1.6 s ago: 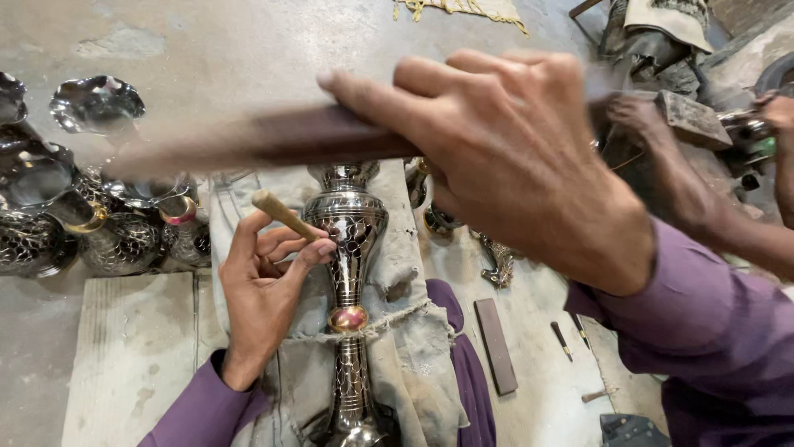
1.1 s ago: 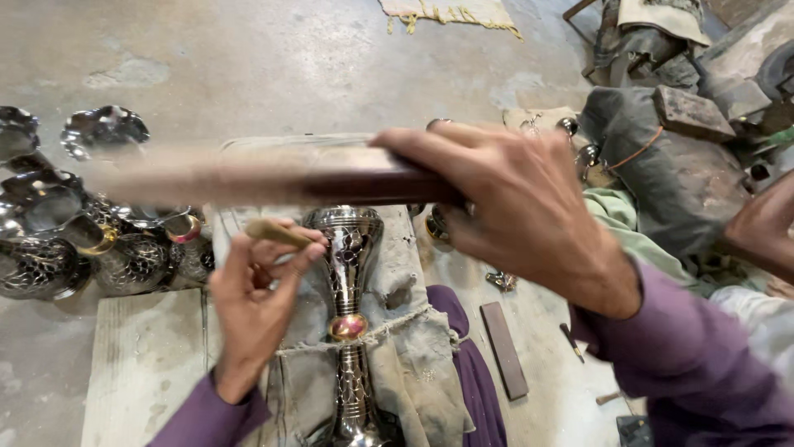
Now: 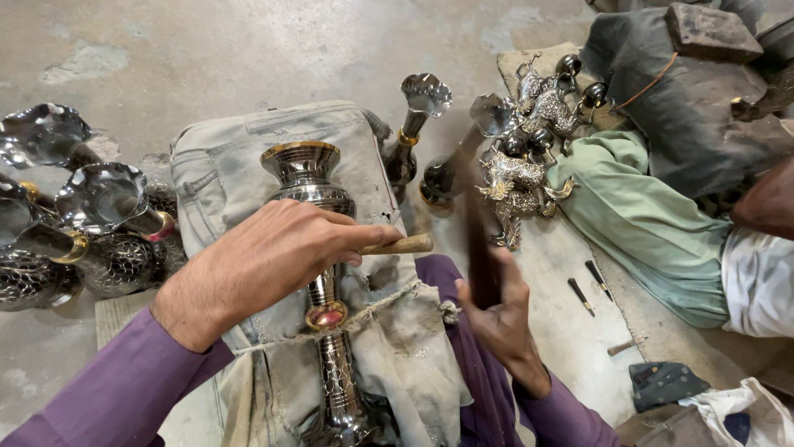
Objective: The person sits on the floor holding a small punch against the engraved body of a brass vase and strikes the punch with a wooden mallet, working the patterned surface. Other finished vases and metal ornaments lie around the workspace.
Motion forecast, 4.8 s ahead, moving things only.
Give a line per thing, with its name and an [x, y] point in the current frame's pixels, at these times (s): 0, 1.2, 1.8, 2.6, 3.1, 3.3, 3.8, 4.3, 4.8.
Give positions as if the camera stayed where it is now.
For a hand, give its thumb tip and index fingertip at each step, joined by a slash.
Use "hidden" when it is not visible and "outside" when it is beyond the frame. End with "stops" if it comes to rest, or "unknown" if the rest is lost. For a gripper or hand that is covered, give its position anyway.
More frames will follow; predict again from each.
wooden mallet stick: [478, 223] [431, 188] [353, 91] [407, 121] [484, 196] [597, 225] [562, 263] [543, 200] [444, 209]
small wooden-handled punch: [395, 246] [350, 227] [297, 221] [339, 210] [376, 227] [388, 249] [321, 204] [362, 226] [375, 231]
left hand: [351, 252]/[399, 232] [334, 254]/[345, 205] [311, 246]/[282, 202] [327, 243]/[329, 194] [351, 260]/[373, 215] [351, 272]/[388, 241] [311, 232]/[319, 181] [341, 250]/[360, 209] [336, 255]/[372, 218]
right hand: [461, 278]/[479, 252] [493, 257]/[491, 215] [461, 182]/[429, 120] [478, 201]/[460, 136] [484, 253]/[484, 208] [486, 265]/[510, 239] [483, 295]/[499, 280] [455, 306]/[468, 284] [529, 235]/[522, 194]

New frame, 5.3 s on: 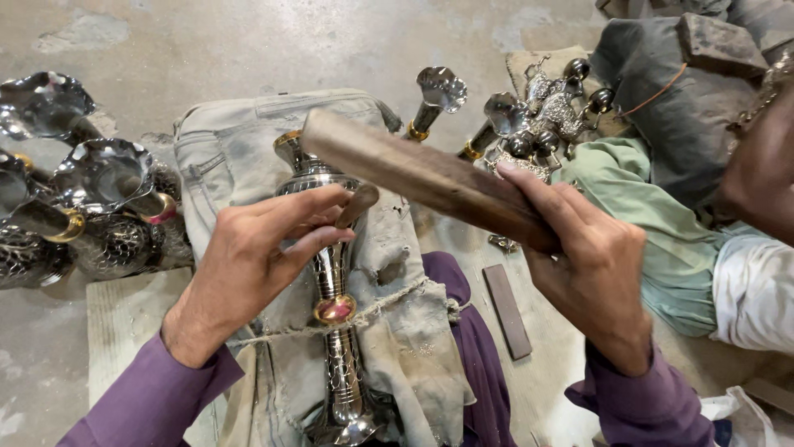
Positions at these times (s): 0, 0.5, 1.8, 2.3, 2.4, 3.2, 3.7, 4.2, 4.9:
wooden mallet stick: [428, 180] [451, 189] [533, 208] [474, 221] [504, 230] [361, 429] [353, 429] [534, 276] [453, 198]
small wooden-handled punch: [355, 209] [365, 215] [398, 226] [374, 228] [268, 221] [285, 300] [293, 311] [300, 179] [387, 230]
left hand: [336, 235]/[342, 183] [346, 241]/[359, 195] [361, 245]/[398, 214] [347, 239]/[367, 211] [293, 236]/[281, 205] [322, 325]/[292, 292] [328, 337]/[303, 300] [314, 226]/[298, 167] [346, 249]/[384, 220]
right hand: [528, 227]/[515, 172] [519, 224]/[529, 185] [520, 233]/[540, 216] [504, 260]/[509, 240] [475, 303]/[479, 281] [379, 417]/[366, 391] [374, 430]/[360, 411] [410, 321]/[429, 307] [491, 268]/[503, 222]

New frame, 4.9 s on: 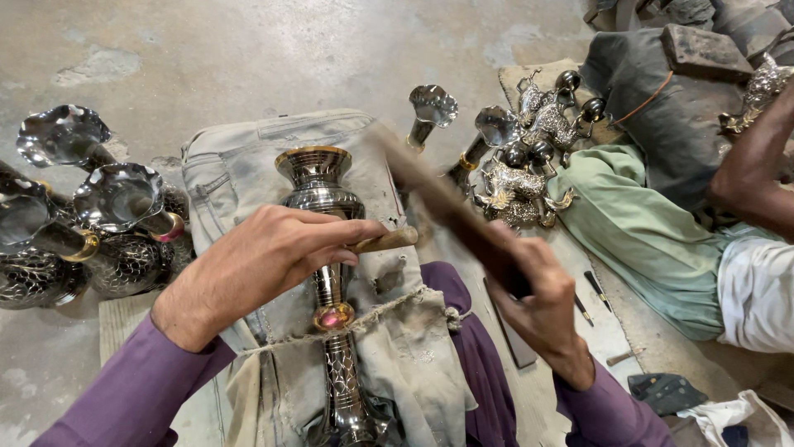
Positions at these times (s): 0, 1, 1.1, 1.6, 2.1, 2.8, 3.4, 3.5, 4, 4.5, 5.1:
wooden mallet stick: [449, 209] [404, 181] [466, 111] [398, 89] [375, 158] [258, 98] [395, 162] [497, 116] [588, 207] [621, 314] [592, 268]
small wooden-handled punch: [385, 241] [360, 222] [350, 218] [322, 210] [294, 225] [301, 221] [363, 216] [369, 220] [386, 248] [382, 272] [381, 228]
left hand: [346, 261]/[382, 232] [343, 252]/[349, 203] [335, 248]/[340, 200] [321, 243]/[312, 198] [323, 245]/[279, 210] [323, 245]/[288, 205] [344, 249]/[352, 199] [348, 253]/[358, 204] [347, 271]/[384, 234] [331, 284]/[371, 257] [358, 250]/[378, 210]
right hand: [490, 276]/[499, 230] [512, 223]/[497, 167] [501, 219]/[523, 141] [492, 186]/[477, 92] [483, 154]/[444, 117] [435, 150]/[383, 88] [495, 202]/[486, 157] [481, 219]/[485, 176] [488, 260]/[503, 235] [497, 260]/[526, 246] [437, 336]/[451, 318]

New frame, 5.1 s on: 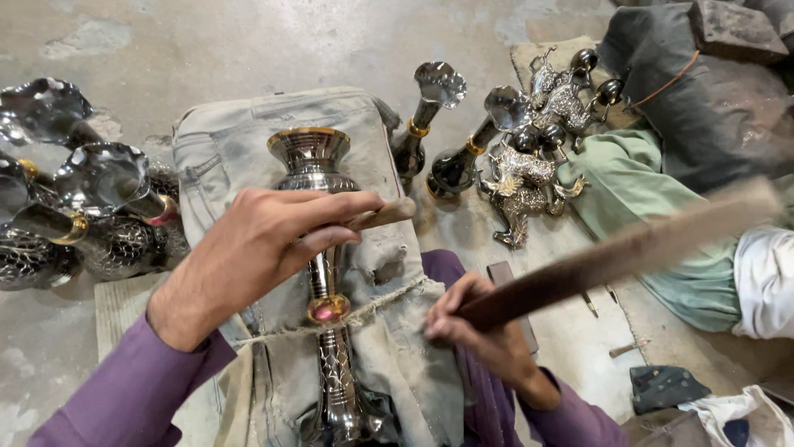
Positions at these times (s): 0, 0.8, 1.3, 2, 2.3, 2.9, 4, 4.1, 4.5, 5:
wooden mallet stick: [602, 261] [502, 220] [433, 149] [366, 98] [316, 138] [340, 191] [500, 159] [519, 184] [516, 193] [470, 188]
small wooden-handled punch: [381, 216] [408, 236] [370, 209] [313, 199] [299, 218] [313, 230] [389, 204] [392, 212] [394, 219] [383, 215]
left hand: [357, 239]/[378, 197] [348, 235]/[408, 215] [350, 233]/[366, 188] [319, 227]/[298, 187] [324, 229]/[284, 197] [322, 234]/[292, 206] [360, 235]/[382, 186] [363, 241]/[387, 192] [354, 246]/[388, 206] [354, 238]/[381, 199]
right hand: [437, 326]/[452, 308] [486, 280]/[508, 261] [511, 235]/[535, 188] [485, 191]/[438, 111] [542, 179]/[474, 108] [518, 187]/[451, 131] [485, 250]/[504, 217] [474, 263]/[491, 237] [481, 266]/[501, 236] [478, 274]/[492, 247]

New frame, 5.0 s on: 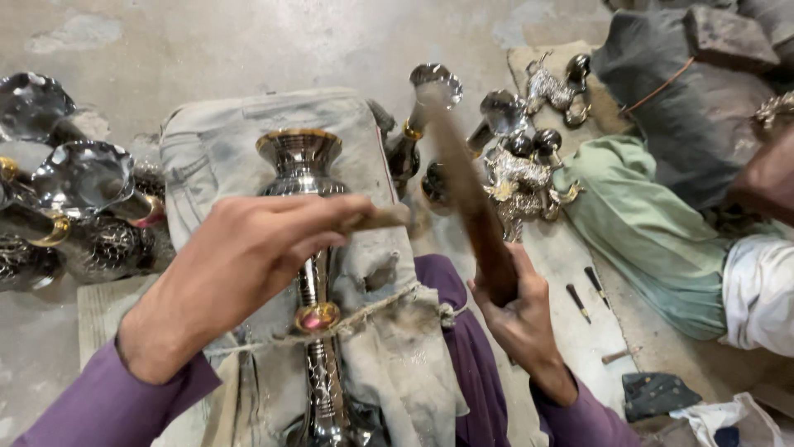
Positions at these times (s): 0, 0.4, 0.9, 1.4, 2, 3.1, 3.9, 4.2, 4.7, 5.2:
wooden mallet stick: [465, 192] [435, 203] [501, 212] [545, 161] [434, 81] [255, 199] [512, 103] [374, 177] [406, 156] [412, 156]
small wooden-handled punch: [376, 220] [398, 218] [408, 233] [399, 210] [320, 208] hidden [356, 207] [353, 216] [377, 207] [382, 207]
left hand: [346, 243]/[374, 204] [355, 242]/[393, 205] [346, 235]/[409, 214] [350, 228]/[383, 196] [317, 228]/[304, 190] [316, 233]/[299, 214] [338, 232]/[344, 192] [342, 233]/[346, 197] [351, 238]/[371, 183] [350, 236]/[376, 185]
right hand: [472, 279]/[487, 253] [463, 284]/[469, 239] [486, 273]/[510, 247] [513, 229]/[542, 209] [504, 181]/[508, 91] [449, 176]/[411, 126] [502, 195]/[523, 147] [505, 202]/[496, 166] [491, 221]/[494, 177] [482, 231]/[478, 190]

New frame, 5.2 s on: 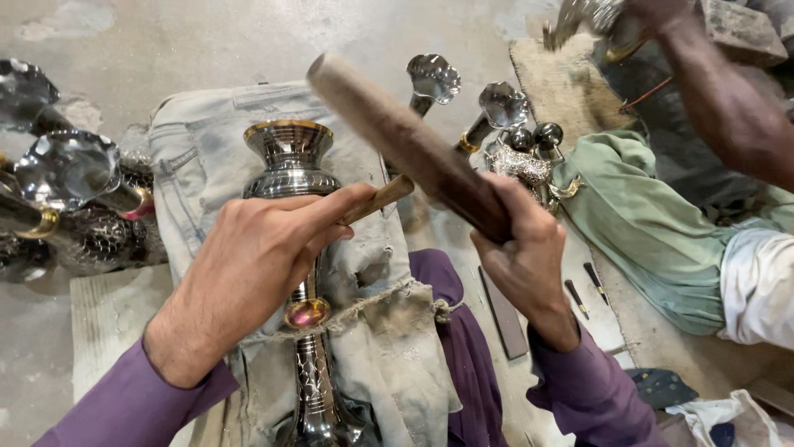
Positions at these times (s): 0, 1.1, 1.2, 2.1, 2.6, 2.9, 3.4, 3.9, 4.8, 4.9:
wooden mallet stick: [409, 149] [418, 218] [418, 205] [516, 182] [503, 178] [557, 124] [409, 123] [331, 185] [257, 202] [224, 169]
small wooden-handled punch: [376, 201] [388, 203] [398, 214] [407, 212] [409, 204] [399, 181] [342, 180] hidden hidden hidden
left hand: [344, 231]/[370, 178] [354, 234]/[396, 193] [359, 241]/[399, 203] [358, 227]/[412, 194] [352, 205]/[410, 185] [354, 214]/[384, 179] [333, 207]/[327, 152] [314, 222]/[287, 195] [315, 224]/[275, 218] [313, 218]/[277, 214]
right hand: [479, 226]/[476, 185] [448, 277]/[456, 229] [445, 276]/[457, 230] [485, 259]/[519, 221] [505, 239]/[533, 210] [515, 208]/[555, 175] [551, 151]/[517, 85] [480, 140]/[407, 95] [458, 128]/[357, 90] [459, 134]/[363, 98]

